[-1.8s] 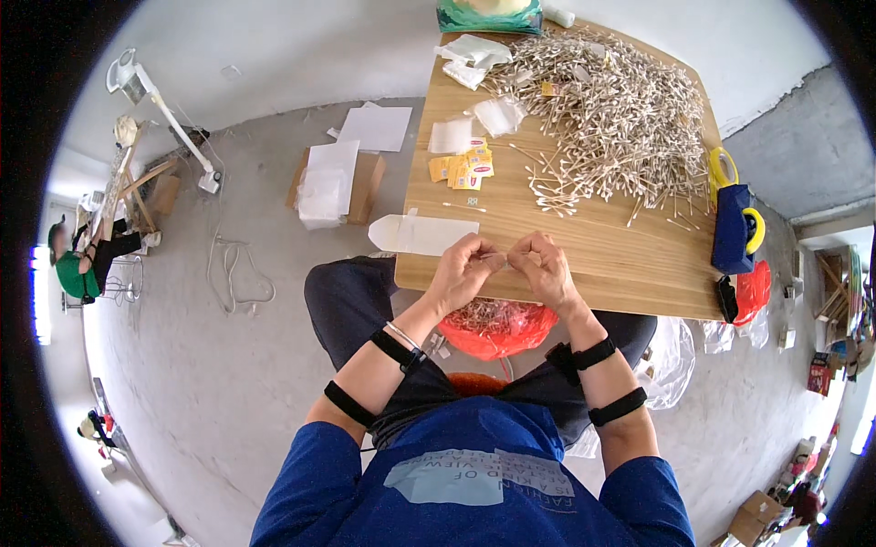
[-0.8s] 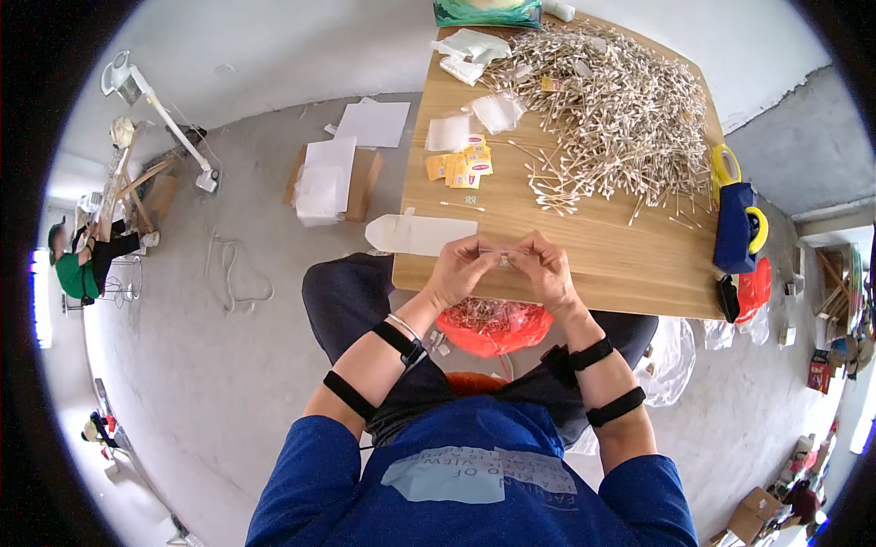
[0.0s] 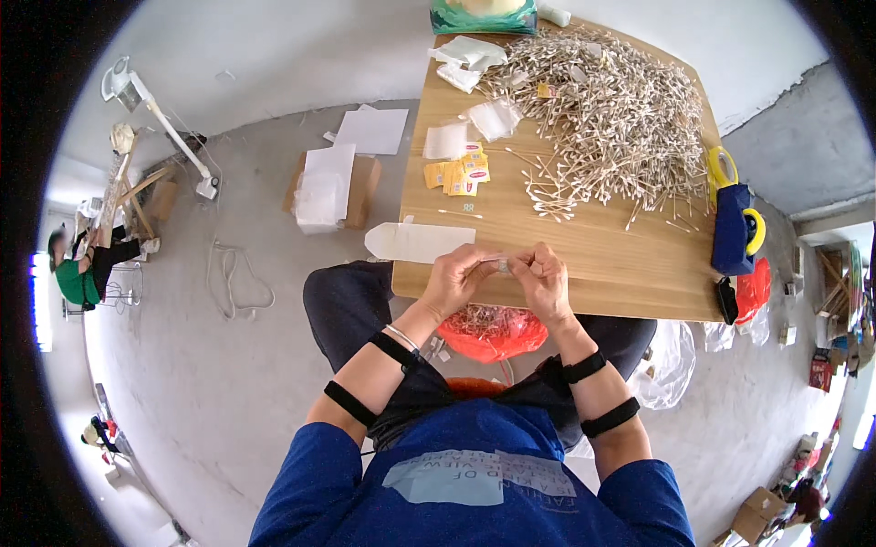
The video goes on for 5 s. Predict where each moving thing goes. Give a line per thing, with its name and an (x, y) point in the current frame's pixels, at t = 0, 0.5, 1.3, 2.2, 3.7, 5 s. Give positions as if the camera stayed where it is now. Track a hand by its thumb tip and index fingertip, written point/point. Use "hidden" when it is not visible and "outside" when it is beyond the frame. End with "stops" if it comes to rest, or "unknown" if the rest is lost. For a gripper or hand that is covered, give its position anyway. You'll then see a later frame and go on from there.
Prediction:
left hand: (495, 270)/(495, 251) (504, 277)/(495, 259) (502, 269)/(501, 258) (486, 277)/(497, 261) (486, 271)/(495, 253) (494, 248)/(495, 247)
right hand: (512, 264)/(519, 266) (510, 265)/(513, 263) (511, 268)/(515, 264) (520, 278)/(514, 262) (515, 274)/(507, 253) (509, 250)/(510, 249)

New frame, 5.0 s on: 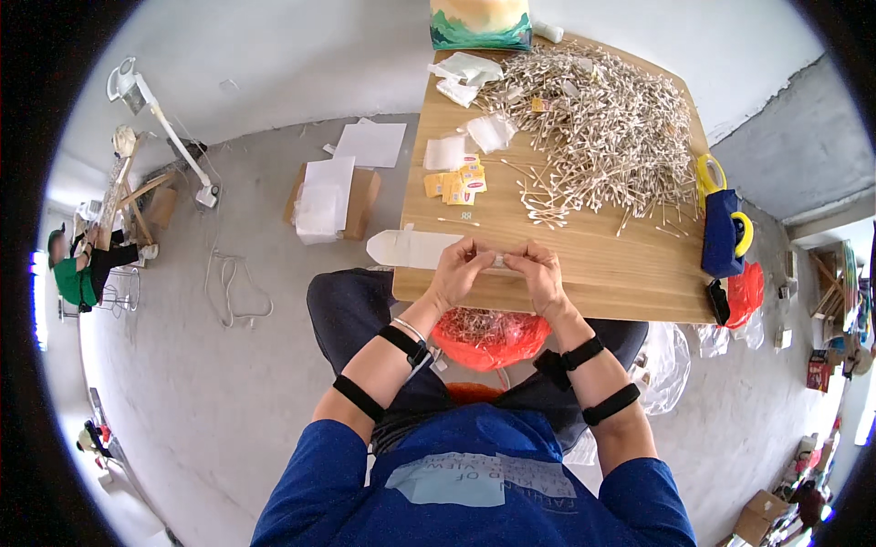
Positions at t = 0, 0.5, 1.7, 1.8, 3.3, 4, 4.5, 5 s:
small clear bag of cotton swabs: (498, 261) (498, 260) (499, 266) (499, 267) (493, 293) (526, 306) (512, 341) (509, 353)
left hand: (491, 255)/(492, 254) (487, 249)/(489, 254) (487, 274)/(496, 259) (487, 274)/(496, 260) (482, 261)/(484, 265) (503, 329)/(513, 280) (527, 377)/(534, 354) (534, 387)/(539, 364)
right hand: (506, 258)/(507, 256) (508, 255)/(505, 253) (513, 276)/(505, 254) (513, 276)/(505, 254) (522, 268)/(519, 271) (531, 260)/(519, 267) (499, 296)/(477, 300) (500, 317)/(474, 311)

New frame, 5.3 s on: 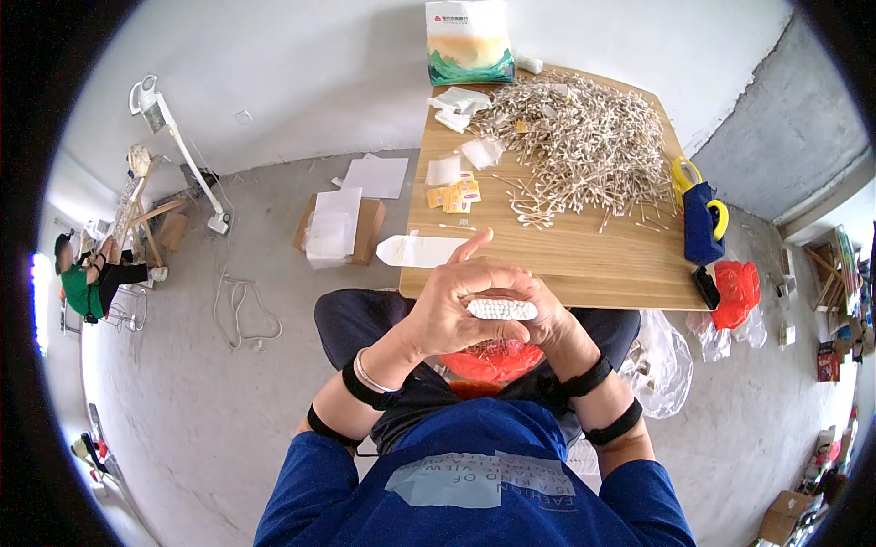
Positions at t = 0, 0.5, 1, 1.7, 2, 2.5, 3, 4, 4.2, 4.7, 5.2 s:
small clear bag of cotton swabs: (502, 308) (510, 308) (516, 307) (506, 314) (502, 311) (503, 308) (491, 296) (487, 283) (490, 283) (508, 297) (511, 290)
left hand: (526, 338)/(529, 299) (519, 335)/(520, 296) (515, 331)/(511, 298) (524, 333)/(524, 305) (524, 332)/(522, 305) (525, 325)/(526, 301) (513, 306)/(511, 288) (524, 285)/(515, 265) (525, 286)/(518, 265) (534, 303)/(527, 275) (530, 307)/(522, 272)
right hand: (492, 274)/(470, 275) (495, 270)/(477, 274) (496, 275)/(482, 277) (495, 275)/(476, 278) (488, 280)/(473, 287) (493, 277)/(473, 284) (490, 271)/(474, 276) (502, 292)/(491, 270) (500, 292)/(490, 269) (513, 311)/(492, 278) (515, 302)/(502, 284)

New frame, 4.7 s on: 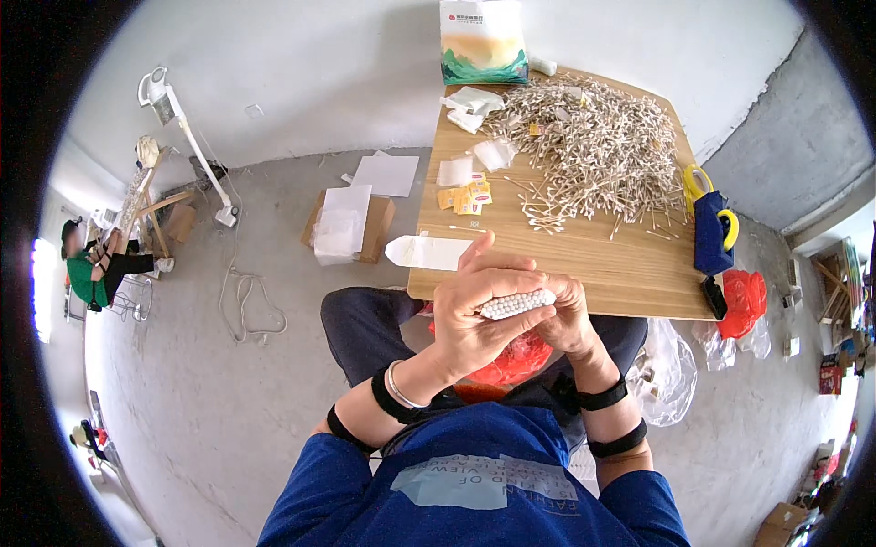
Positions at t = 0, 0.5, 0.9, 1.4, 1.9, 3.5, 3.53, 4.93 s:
small clear bag of cotton swabs: (517, 304) (521, 297) (534, 291) (522, 295) (518, 296) (526, 289) (526, 290) (497, 275)
left hand: (544, 311)/(538, 283) (540, 315)/(533, 280) (530, 314)/(525, 276) (539, 313)/(536, 278) (538, 314)/(536, 286) (506, 302)/(505, 260) (498, 297)/(499, 253) (492, 280)/(492, 266)
right hand: (523, 318)/(502, 284) (524, 310)/(512, 291) (530, 305)/(519, 282) (523, 303)/(512, 281) (521, 299)/(510, 282) (521, 296)/(509, 275) (521, 295)/(508, 274) (502, 281)/(498, 264)

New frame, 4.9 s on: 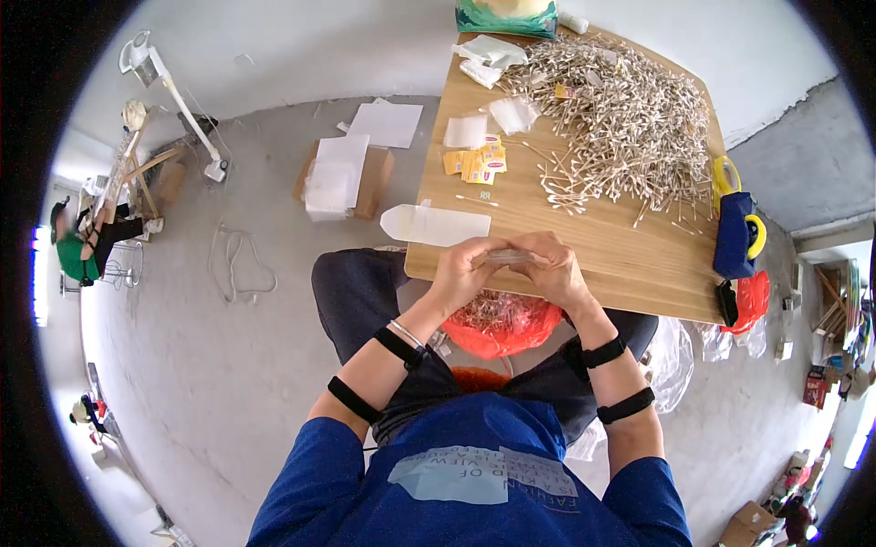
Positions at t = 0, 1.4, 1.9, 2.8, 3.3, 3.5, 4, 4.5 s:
left hand: (502, 263)/(503, 246) (495, 243)/(502, 242) (499, 253)/(497, 235) (499, 250)/(496, 238) (501, 245)/(502, 235) (502, 243)/(502, 234) (496, 251)/(503, 242) (490, 246)/(501, 232)
right hand: (513, 264)/(511, 246) (509, 243)/(511, 244) (508, 242)/(515, 242) (509, 241)/(514, 239) (511, 245)/(515, 233) (517, 248)/(517, 233) (528, 252)/(516, 239) (526, 249)/(514, 228)

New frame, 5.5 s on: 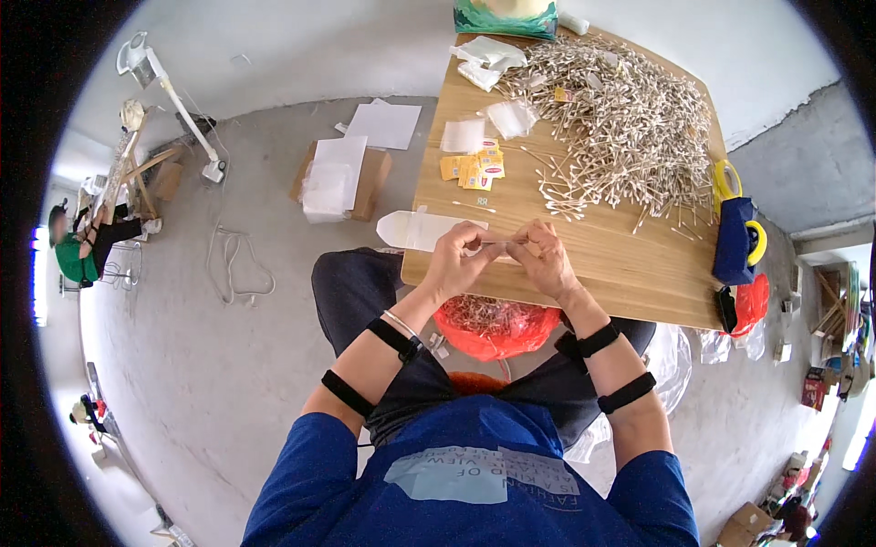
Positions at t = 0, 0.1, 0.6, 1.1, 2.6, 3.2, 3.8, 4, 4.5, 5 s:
small clear bag of cotton swabs: (501, 249) (501, 248) (503, 258) (503, 256) (504, 262) (513, 257) (530, 333) (536, 341) (546, 337) (553, 329)
left hand: (499, 248)/(493, 240) (498, 245)/(493, 239) (498, 255)/(500, 255) (495, 252)/(498, 253) (488, 274)/(498, 258) (481, 251)/(483, 219) (542, 369)/(554, 346) (548, 379)/(559, 356) (564, 376)/(577, 355) (575, 367)/(583, 344)
right hand: (510, 250)/(510, 244) (509, 246)/(509, 241) (513, 260)/(516, 257) (512, 257)/(517, 253) (518, 275)/(509, 255) (535, 241)/(529, 241) (532, 300)/(509, 293) (534, 304)/(510, 303) (550, 297)/(520, 299) (560, 297)/(537, 289)

